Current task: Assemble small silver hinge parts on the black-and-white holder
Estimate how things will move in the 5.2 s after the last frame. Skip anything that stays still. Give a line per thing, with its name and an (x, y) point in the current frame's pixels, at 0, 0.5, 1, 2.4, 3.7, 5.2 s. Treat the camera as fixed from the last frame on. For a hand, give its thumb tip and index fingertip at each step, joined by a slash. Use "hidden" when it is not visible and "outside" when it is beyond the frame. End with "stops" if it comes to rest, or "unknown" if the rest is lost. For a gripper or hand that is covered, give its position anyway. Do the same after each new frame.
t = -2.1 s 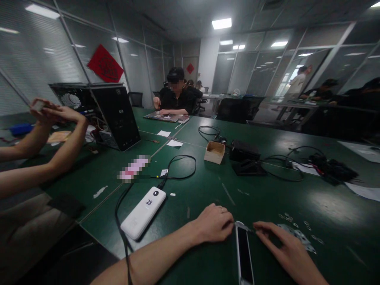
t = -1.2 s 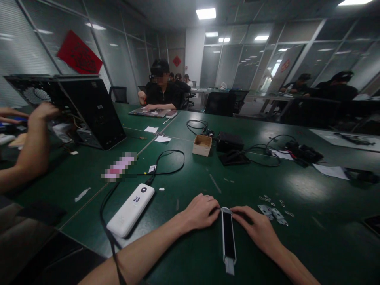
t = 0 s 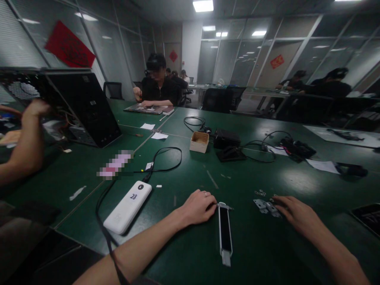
right hand: (277, 205)/(271, 201) (280, 207)/(276, 203) (275, 204)/(272, 202) (277, 195)/(276, 197) (279, 198)/(279, 199) (235, 210)/(231, 206)

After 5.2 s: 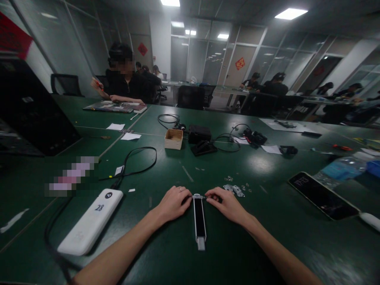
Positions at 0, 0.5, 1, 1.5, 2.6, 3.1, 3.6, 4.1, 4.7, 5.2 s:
right hand: (208, 200)/(205, 197) (208, 200)/(206, 198) (208, 200)/(206, 198) (209, 201)/(205, 198) (205, 202)/(202, 198) (205, 201)/(201, 198) (214, 196)/(210, 191) (254, 186)/(249, 184) (249, 194)/(250, 198) (219, 193)/(214, 191)

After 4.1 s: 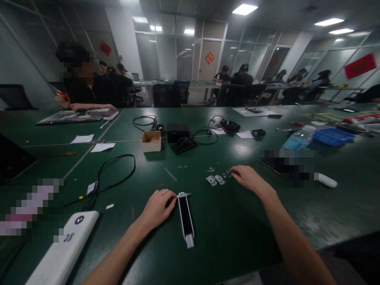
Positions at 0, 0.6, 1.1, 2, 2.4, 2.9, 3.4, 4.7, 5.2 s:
right hand: (232, 173)/(228, 173) (230, 182)/(231, 185) (201, 188)/(196, 187) (192, 198)/(189, 197) (190, 199)/(187, 196) (218, 174)/(213, 172) (226, 175)/(223, 175) (227, 177)/(229, 179) (227, 179)/(229, 182)

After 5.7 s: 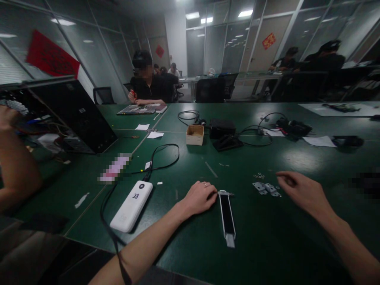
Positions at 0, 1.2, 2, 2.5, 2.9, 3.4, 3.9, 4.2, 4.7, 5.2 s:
bunch of silver hinge plates: (267, 189) (267, 189) (267, 189) (267, 189) (267, 189) (267, 189) (267, 189) (266, 187) (264, 183) (292, 187)
right hand: (274, 177)/(271, 175) (236, 195)/(229, 192) (233, 197)/(230, 192) (234, 197)/(232, 194) (232, 197)/(229, 193) (233, 196)/(230, 194) (230, 196)/(226, 192) (244, 189)/(239, 180) (266, 180)/(263, 181) (293, 183)/(294, 184)

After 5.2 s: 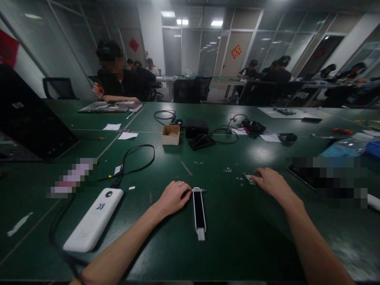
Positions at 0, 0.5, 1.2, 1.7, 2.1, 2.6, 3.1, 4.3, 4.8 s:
black-and-white holder: (198, 210) (199, 210) (202, 213) (203, 214) (203, 216) (202, 213) stops
left hand: (190, 192)/(191, 193) (191, 192)/(191, 193) (193, 194)/(192, 195) (198, 199)/(196, 191) (202, 202)/(201, 198) (191, 194)/(194, 194) (190, 193)/(190, 192) (192, 193)/(194, 191) (193, 194)/(194, 189)
right hand: (252, 175)/(253, 176) (244, 187)/(243, 191) (235, 189)/(233, 184) (217, 189)/(214, 186) (202, 198)/(201, 197) (208, 194)/(204, 190) (208, 192)/(204, 192) (208, 192)/(204, 192) (224, 180)/(222, 177)

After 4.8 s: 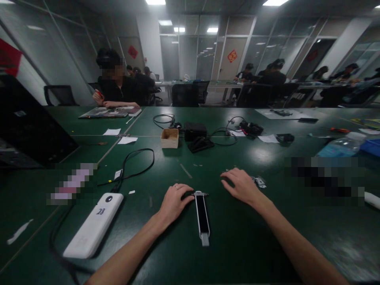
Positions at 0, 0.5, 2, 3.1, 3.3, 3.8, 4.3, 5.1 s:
right hand: (224, 182)/(221, 179) (236, 179)/(235, 181) (210, 192)/(209, 191) (208, 196)/(206, 197) (208, 197)/(206, 197) (208, 197)/(206, 198) (208, 196)/(205, 198) (231, 173)/(229, 171)

